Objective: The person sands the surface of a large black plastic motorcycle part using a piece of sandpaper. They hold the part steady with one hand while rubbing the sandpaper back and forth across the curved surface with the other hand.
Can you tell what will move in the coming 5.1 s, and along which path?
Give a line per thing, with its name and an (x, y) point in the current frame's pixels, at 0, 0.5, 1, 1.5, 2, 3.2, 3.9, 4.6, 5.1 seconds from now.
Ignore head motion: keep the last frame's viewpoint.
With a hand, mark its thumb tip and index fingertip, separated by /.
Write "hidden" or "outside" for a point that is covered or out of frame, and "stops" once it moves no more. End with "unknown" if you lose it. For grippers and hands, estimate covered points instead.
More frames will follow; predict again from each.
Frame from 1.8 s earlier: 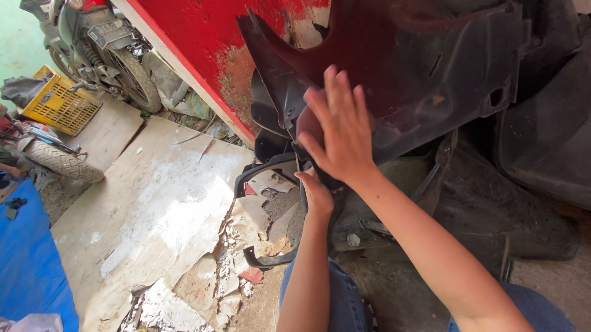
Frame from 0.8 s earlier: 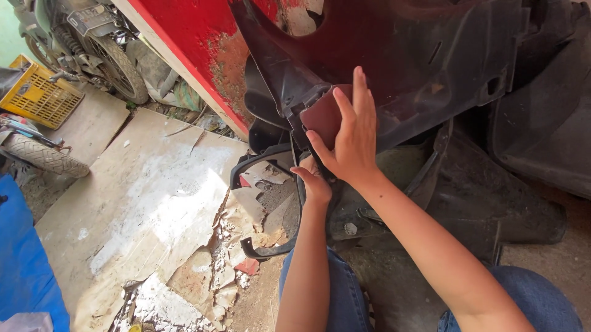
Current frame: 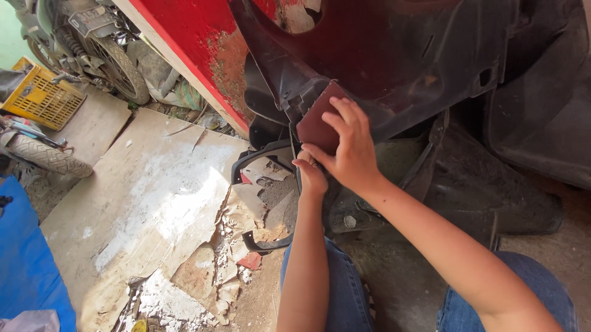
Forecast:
reddish-brown sandpaper: (322, 117) (332, 121) (335, 120) (334, 116) (336, 119) (338, 119) (345, 118) (364, 111) (330, 130)
left hand: (291, 164)/(324, 136) (295, 159)/(328, 132) (292, 160)/(326, 149) (295, 160)/(325, 148) (289, 160)/(324, 139) (287, 160)/(317, 131) (289, 160)/(323, 135) (286, 161)/(322, 144) (287, 163)/(316, 132)
right hand: (307, 146)/(329, 113) (323, 151)/(341, 114) (328, 145)/(344, 117) (328, 139)/(349, 104) (327, 150)/(347, 107) (330, 154)/(348, 113) (340, 157)/(345, 128) (361, 144)/(369, 118) (334, 164)/(346, 137)

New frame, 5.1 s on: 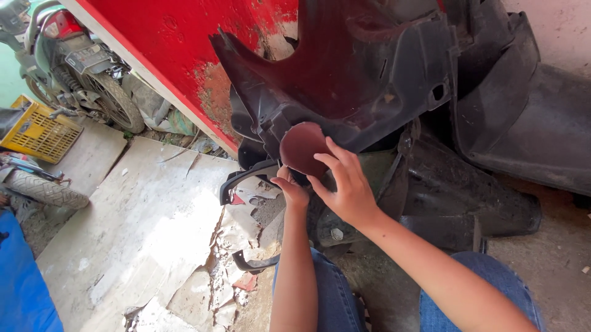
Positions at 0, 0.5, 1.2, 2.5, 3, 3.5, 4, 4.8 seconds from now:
reddish-brown sandpaper: (304, 148) (310, 120) (304, 153) (360, 132) (366, 122) (382, 113) (373, 114) (374, 111)
left hand: (270, 181)/(298, 149) (274, 181)/(306, 157) (268, 181)/(297, 149) (270, 182)/(301, 161) (269, 182)/(298, 163) (264, 176)/(284, 158) (271, 174)/(286, 156) (269, 172)/(277, 153)
right hand: (311, 179)/(319, 154) (311, 153)/(330, 116) (312, 184)/(320, 152) (352, 150)/(384, 110) (364, 145)/(383, 105) (385, 141)/(403, 109) (376, 140)/(388, 109) (383, 137)/(385, 123)

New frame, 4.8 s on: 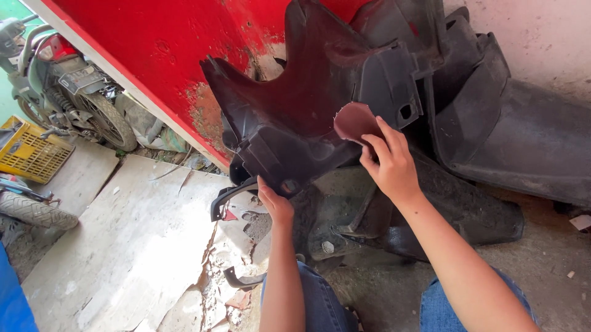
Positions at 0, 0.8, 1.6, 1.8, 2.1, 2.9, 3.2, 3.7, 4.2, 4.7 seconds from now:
reddish-brown sandpaper: (356, 124) (357, 125) (319, 165) (370, 132) (319, 170) (321, 174) (399, 122) (372, 125) (413, 115) (411, 111)
left hand: (262, 185)/(269, 167) (260, 187)/(269, 164) (258, 192)/(266, 165) (258, 191)/(267, 165) (255, 192)/(266, 166) (255, 193)/(266, 165) (255, 192)/(265, 165) (251, 195)/(261, 169) (249, 190)/(262, 181) (261, 183)/(273, 186)
right hand: (366, 148)/(367, 135) (362, 149)/(375, 112) (327, 190)/(337, 164) (368, 160)/(392, 137) (325, 195)/(343, 166) (323, 201)/(342, 175) (378, 150)/(415, 124) (366, 152)/(405, 115) (395, 142)/(445, 112) (388, 142)/(438, 111)

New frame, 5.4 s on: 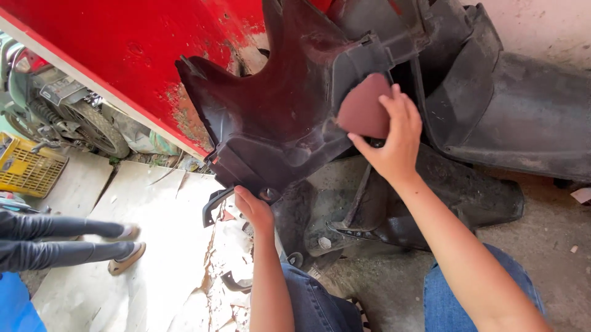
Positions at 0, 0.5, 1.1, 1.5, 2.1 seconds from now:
reddish-brown sandpaper: (365, 108) (365, 112) (372, 100) (387, 91) (352, 107)
right hand: (357, 132)/(390, 94) (354, 146)/(375, 103) (368, 134)/(389, 108) (376, 128)/(404, 99) (359, 135)/(383, 105)

